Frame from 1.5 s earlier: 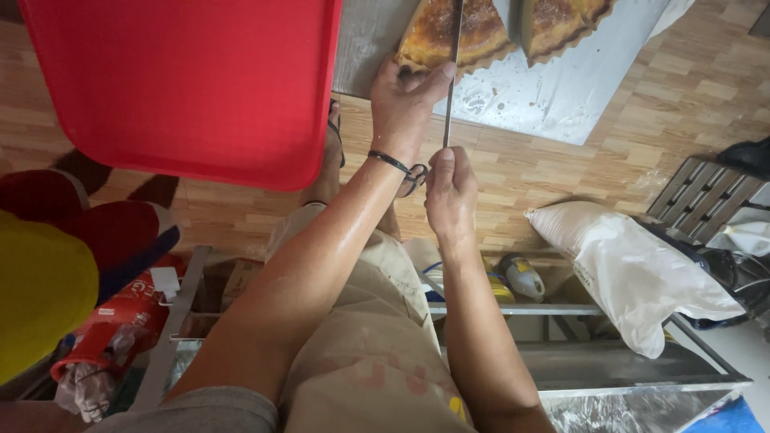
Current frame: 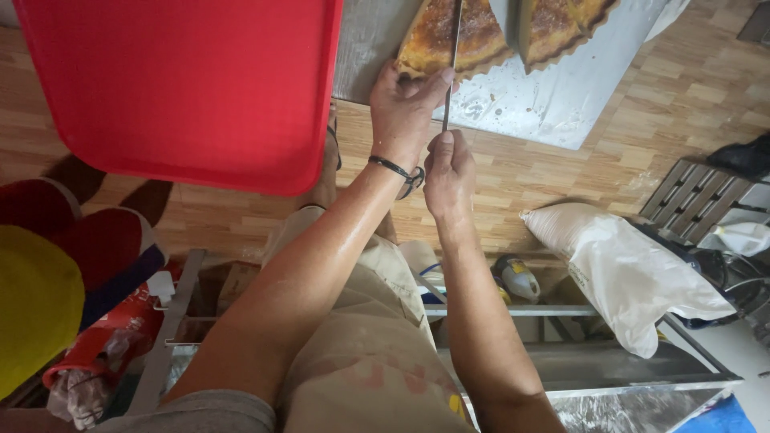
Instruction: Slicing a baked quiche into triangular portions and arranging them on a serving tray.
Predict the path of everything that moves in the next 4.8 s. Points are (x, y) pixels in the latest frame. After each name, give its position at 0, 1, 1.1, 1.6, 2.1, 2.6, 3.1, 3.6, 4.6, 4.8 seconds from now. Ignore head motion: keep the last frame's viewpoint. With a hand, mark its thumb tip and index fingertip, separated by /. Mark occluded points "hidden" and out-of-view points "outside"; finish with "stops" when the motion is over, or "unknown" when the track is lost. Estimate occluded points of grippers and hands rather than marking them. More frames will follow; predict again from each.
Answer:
long knife with black handle: (451, 75) (453, 61) (455, 51) (454, 53) (455, 55) (446, 101) (442, 108) (437, 122) (484, 186) (467, 173)
triangular quiche slice: (428, 42) (429, 39) (430, 35) (429, 37) (432, 38) (429, 39) (428, 35) (434, 42) (399, 45) (385, 55)
left hand: (451, 73)/(429, 65) (450, 71)/(430, 65) (451, 71)/(430, 66) (451, 74)/(427, 71) (453, 75)/(429, 66) (450, 84)/(413, 70) (454, 85)/(396, 43) (456, 84)/(418, 56) (374, 63)/(360, 62) (362, 76)/(348, 75)
right hand: (449, 131)/(435, 155) (451, 125)/(438, 153) (451, 119)/(438, 147) (453, 115)/(439, 143) (453, 119)/(438, 145) (449, 119)/(436, 143) (445, 119)/(425, 129) (441, 136)/(429, 159) (497, 242)/(493, 238) (489, 226)/(494, 215)

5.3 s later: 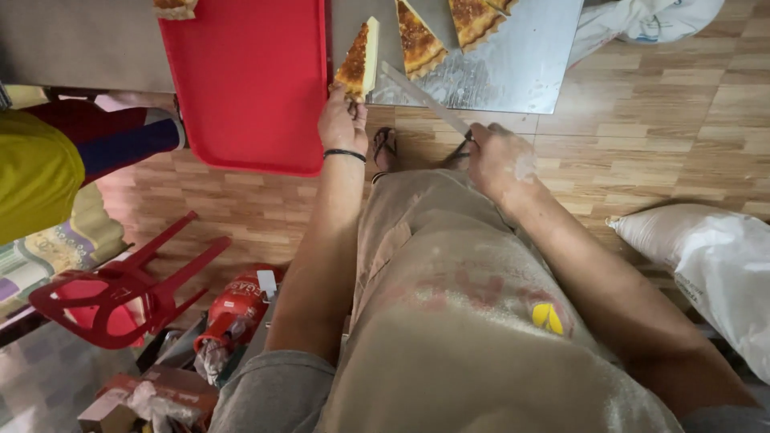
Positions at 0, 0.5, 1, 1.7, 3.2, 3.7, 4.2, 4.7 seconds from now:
long knife with black handle: (433, 106) (420, 105) (325, 45) outside (548, 130) (475, 96) (453, 81) (327, 2)
triangular quiche slice: (359, 63) (356, 75) (264, 31) outside hidden hidden (213, 19) (213, 19)
triangular quiche slice: (419, 45) (419, 45) (419, 45) hidden (410, 40) (382, 51) (372, 55) (269, 14)
left hand: (342, 81)/(344, 90) (340, 89)/(340, 97) (254, 53)/(259, 53) (203, 18)/(215, 16) (392, 90)/(403, 70) (350, 65)/(358, 67) (346, 65)/(349, 64) (265, 43)/(267, 44)
right hand: (470, 147)/(471, 136) (455, 141)/(454, 125) (376, 78)/(372, 59) (303, 6)/outside (613, 165)/(604, 156) (520, 131)/(520, 132) (492, 108)/(491, 104) (379, 25)/(376, 19)

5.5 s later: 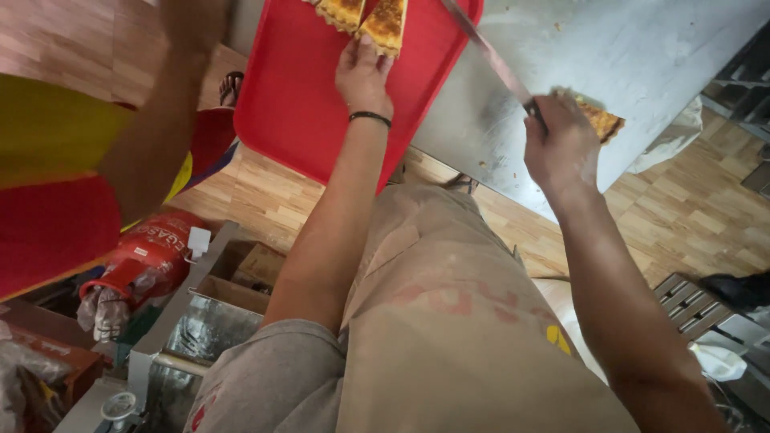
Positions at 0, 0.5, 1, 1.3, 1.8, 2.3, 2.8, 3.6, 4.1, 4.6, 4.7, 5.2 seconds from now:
long knife with black handle: (493, 60) (661, 216) (633, 244) (598, 223) (577, 203) (558, 181) (556, 182) (525, 110) (512, 77) (602, 122) (653, 136) (660, 234)
triangular quiche slice: (560, 137) (560, 137) (554, 133) (560, 139) (520, 138) (491, 131) (467, 114) (451, 77) (427, 54) (426, 49) (427, 45) (437, 49)
left hand: (363, 38)/(362, 35) (438, 137)/(441, 136) (537, 146)/(531, 140) (530, 151)/(529, 146) (485, 140)/(480, 139) (458, 122)/(455, 126) (440, 117)/(437, 115) (429, 89)/(425, 88) (416, 65)/(403, 58) (410, 61)/(401, 56) (407, 67)/(397, 60) (582, 148)/(581, 148)
right hand: (532, 121)/(535, 117) (659, 271)/(667, 260) (641, 292)/(645, 282) (615, 269)/(615, 262) (596, 246)/(596, 243) (584, 222)/(583, 221) (585, 223)/(584, 213) (558, 149)/(563, 146) (548, 112)/(548, 108) (630, 175)/(633, 159) (669, 205)/(674, 189) (671, 288)/(682, 275)

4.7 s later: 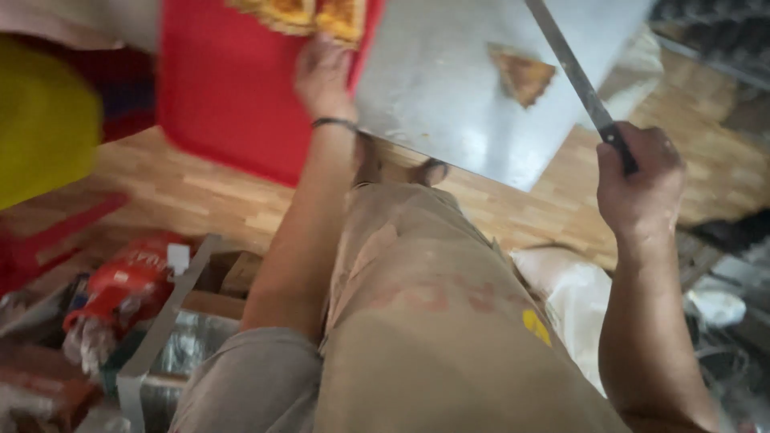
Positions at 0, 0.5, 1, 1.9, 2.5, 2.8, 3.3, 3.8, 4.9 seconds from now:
long knife with black handle: (577, 78) (612, 184) (592, 176) (552, 139) (399, 129) (290, 83) (304, 82) (512, 141) (456, 140)
triangular quiche slice: (523, 75) (523, 75) (475, 86) (467, 98) (307, 109) (206, 75) (193, 45) stops
left hand: (330, 46)/(320, 40) (523, 107)/(526, 108) (459, 109)/(454, 103) (441, 99)/(438, 101) (294, 113)/(287, 105) (208, 89)/(206, 82) (192, 64)/(188, 56) (198, 112)/(181, 110) (298, 202)/(280, 189)
right hand: (604, 149)/(607, 132) (630, 239)/(639, 224) (609, 224)/(614, 213) (581, 180)/(578, 176) (442, 164)/(440, 147) (343, 113)/(331, 99) (354, 121)/(351, 108) (529, 193)/(532, 179) (488, 178)/(485, 168)

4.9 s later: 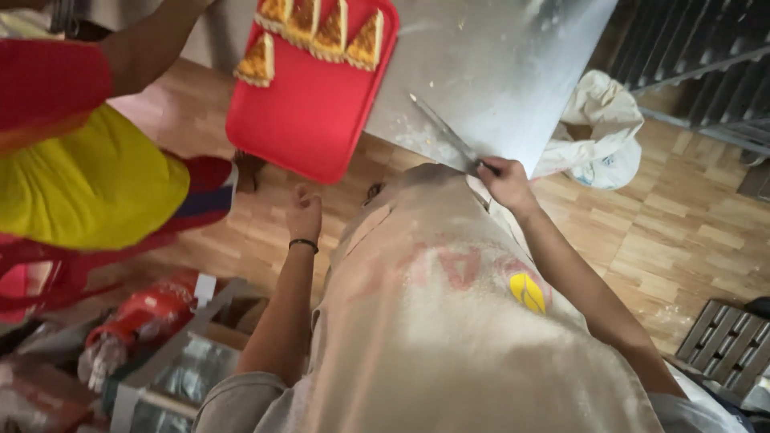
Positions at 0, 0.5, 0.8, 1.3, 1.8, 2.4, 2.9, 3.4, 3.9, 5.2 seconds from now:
long knife with black handle: (450, 135) (404, 318) (451, 231) (501, 140) (458, 129) (532, 151) (544, 114) (557, 75) (572, 32) outside
left hand: (316, 196)/(303, 186) (276, 162)/(271, 161) (268, 142)/(269, 145) (264, 160)/(278, 161) (309, 216)/(301, 216) (337, 225)/(330, 224) (337, 202)/(327, 202) (341, 195)/(333, 188) outside unknown
right hand: (480, 167)/(478, 161) (499, 244)/(492, 238) unknown

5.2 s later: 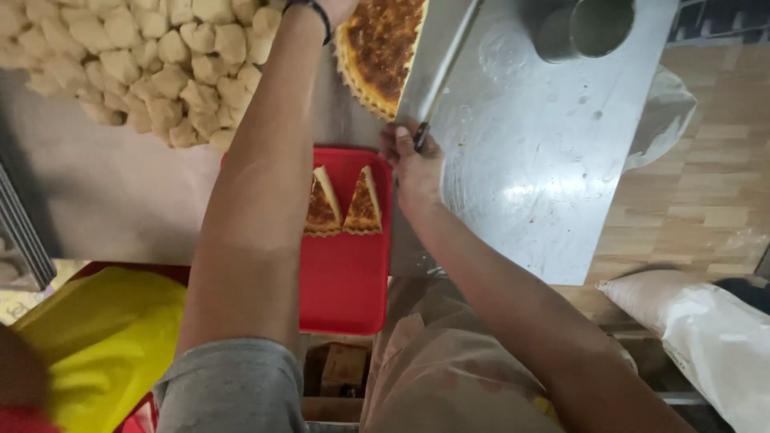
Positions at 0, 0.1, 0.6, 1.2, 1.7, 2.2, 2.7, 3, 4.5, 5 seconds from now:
long knife with black handle: (448, 66) (447, 66) (460, 64) (463, 83) (497, 126) (534, 173) (565, 199) (711, 133) (765, 260) outside
half quiche: (381, 51) (382, 47) (374, 52) (377, 67) (415, 118) (449, 178) (453, 210) stops
right hand: (402, 129)/(406, 119) (399, 127)/(401, 118) (402, 116)/(403, 114) (411, 137)/(409, 134) (454, 185)/(453, 179) (501, 228)/(500, 224) (569, 253)/(566, 238) (742, 209)/(737, 184) outside outside

